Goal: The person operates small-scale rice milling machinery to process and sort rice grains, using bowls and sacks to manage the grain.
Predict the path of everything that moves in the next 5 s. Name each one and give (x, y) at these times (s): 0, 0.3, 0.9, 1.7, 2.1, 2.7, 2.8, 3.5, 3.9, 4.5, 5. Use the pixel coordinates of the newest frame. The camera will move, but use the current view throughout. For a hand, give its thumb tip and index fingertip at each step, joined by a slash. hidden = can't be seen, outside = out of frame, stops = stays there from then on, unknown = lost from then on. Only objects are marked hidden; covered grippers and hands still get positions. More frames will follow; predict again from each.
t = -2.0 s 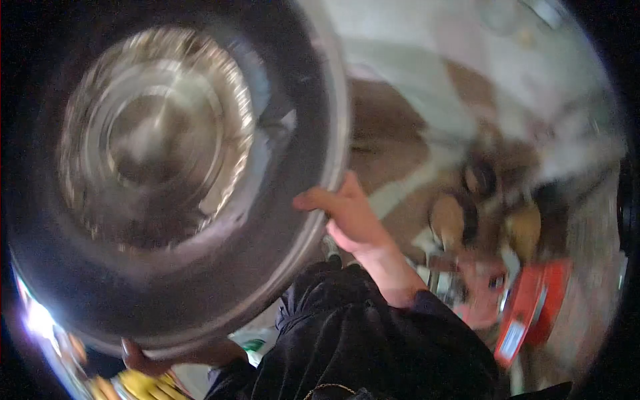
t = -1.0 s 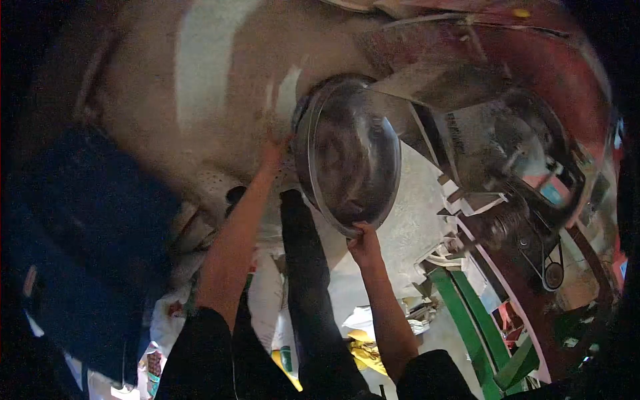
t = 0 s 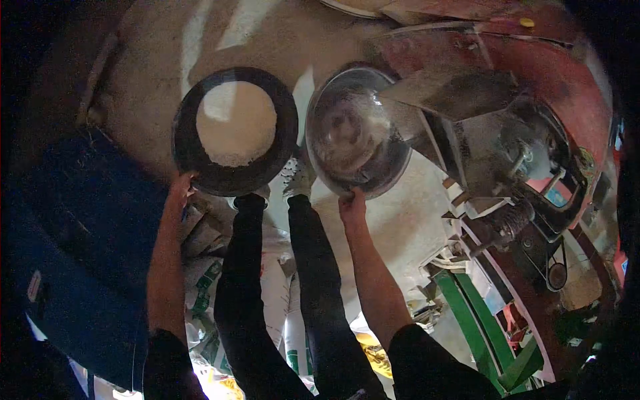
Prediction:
black plastic basin: (235, 131) (220, 132) hidden hidden hidden hidden hidden hidden hidden hidden hidden
left hand: (195, 179)/(194, 169) (210, 192)/(212, 184) (205, 368)/(201, 361) unknown
right hand: (354, 187)/(353, 183) (350, 178)/(345, 177) (375, 321)/(336, 271) unknown

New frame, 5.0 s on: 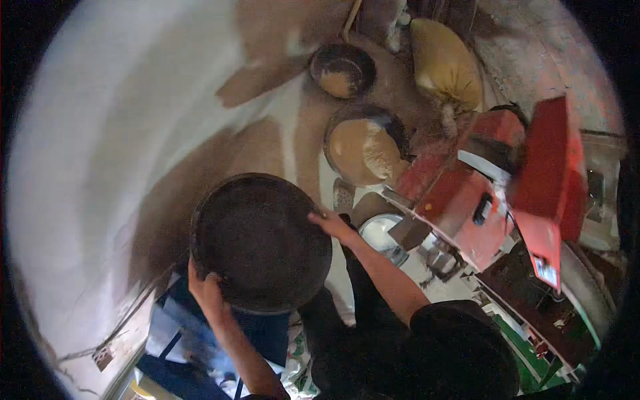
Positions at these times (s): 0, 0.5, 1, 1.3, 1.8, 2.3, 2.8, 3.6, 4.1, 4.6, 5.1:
black plastic basin: (261, 243) (297, 169) (306, 160) (306, 165) (303, 163) (304, 161) (296, 162) (265, 187) (324, 145) (372, 137) (375, 136)
left hand: (217, 278)/(199, 252) (282, 182)/(267, 175) (292, 169)/(278, 163) (288, 172)/(276, 166) (288, 172)/(273, 166) (289, 170)/(275, 163) (265, 181)/(250, 164) (217, 193)/(200, 168) (254, 166)/(229, 127) (309, 146)/(282, 100) (315, 152)/(286, 99)
right hand: (311, 216)/(312, 211) (372, 154)/(384, 153) (365, 147)/(374, 150) (358, 159)/(367, 155) (373, 145)/(383, 151) (372, 138)/(375, 137) (368, 166)/(369, 165) (545, 192)/(542, 195) (542, 174)/(529, 173) (551, 179)/(540, 178) (546, 182)/(537, 182)

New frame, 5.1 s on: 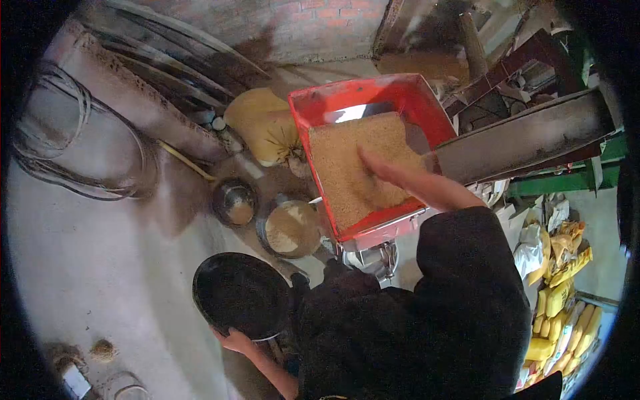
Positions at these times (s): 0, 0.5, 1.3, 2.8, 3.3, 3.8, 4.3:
black plastic basin: (242, 296) (241, 305) (244, 289) (342, 322) (379, 297) (372, 259) (372, 257)
left hand: (230, 330)/(210, 323) (230, 339)/(211, 334) (228, 322)/(209, 314) (347, 347)/(346, 343) (384, 317)/(369, 322) (370, 282)/(361, 282) (378, 281)/(376, 278)
right hand: (361, 148)/(361, 151) (371, 153)/(371, 157) (374, 152)/(374, 153) (450, 255)/(456, 237) (436, 274)/(435, 271) (392, 260)/(391, 259) (396, 262)/(394, 261)

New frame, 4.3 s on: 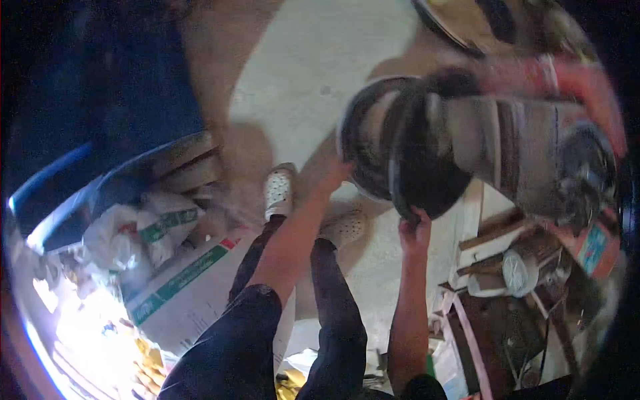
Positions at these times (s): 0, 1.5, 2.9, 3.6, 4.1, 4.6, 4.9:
stainless steel bowl: (374, 135) (277, 279) hidden hidden hidden hidden hidden
black plastic basin: (430, 150) (401, 132) hidden hidden hidden hidden hidden
left hand: (353, 164)/(353, 159) (259, 347)/(251, 332) unknown
right hand: (413, 209)/(414, 204) (396, 169)/(393, 169) unknown

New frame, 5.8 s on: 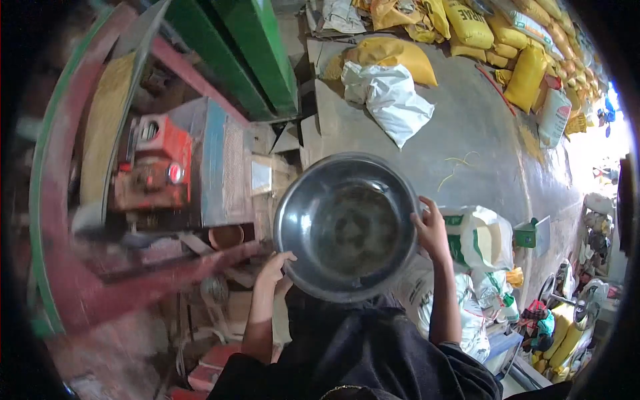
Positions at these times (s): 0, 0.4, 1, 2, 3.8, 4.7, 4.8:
stainless steel bowl: (347, 227) (301, 108) (319, 68) (311, 62) (336, 66) stops
white woven sack: (392, 100) (392, 100) (381, 97) (377, 78) (371, 86) (376, 72) (376, 69)
left hand: (293, 258)/(294, 253) (282, 154)/(283, 155) (310, 103)/(308, 106) (302, 96)/(300, 97) (338, 108)/(336, 114) (366, 58)/(361, 60) (366, 55)/(361, 57)
right hand: (416, 218)/(421, 203) (393, 107)/(395, 109) (377, 84)/(382, 82) (377, 62)/(380, 64) (370, 79)/(370, 78) (376, 62)/(377, 62) (376, 60)/(378, 60)

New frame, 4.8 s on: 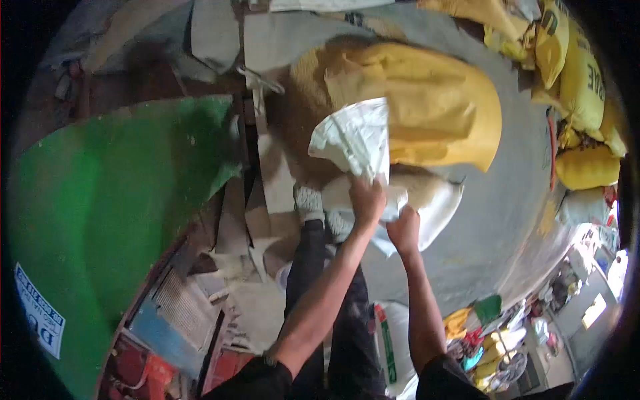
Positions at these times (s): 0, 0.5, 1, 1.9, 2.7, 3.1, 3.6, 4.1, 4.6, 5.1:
stainless steel bowl: (283, 277) (283, 277) (308, 285) outside (297, 391) (286, 369) (286, 361) (288, 374) stops
black plastic basin: (281, 359) (281, 359) (281, 359) (281, 359) (281, 359) (290, 348) (311, 378) outside outside outside
white woven sack: (388, 182) (359, 182) (369, 197) hidden hidden hidden hidden hidden hidden hidden
left hand: (375, 178)/(359, 166) (312, 208)/(314, 199) (294, 268)/(293, 264) outside (304, 393)/(304, 390) (301, 350)/(301, 347) (324, 376)/(326, 374) outside outside outside
right hand: (393, 214)/(397, 213) (400, 179)/(401, 164) (392, 164)/(418, 145) outside (293, 377)/(294, 377) (284, 369)/(280, 364) (288, 360)/(284, 356) (297, 385)/(296, 381) outside outside

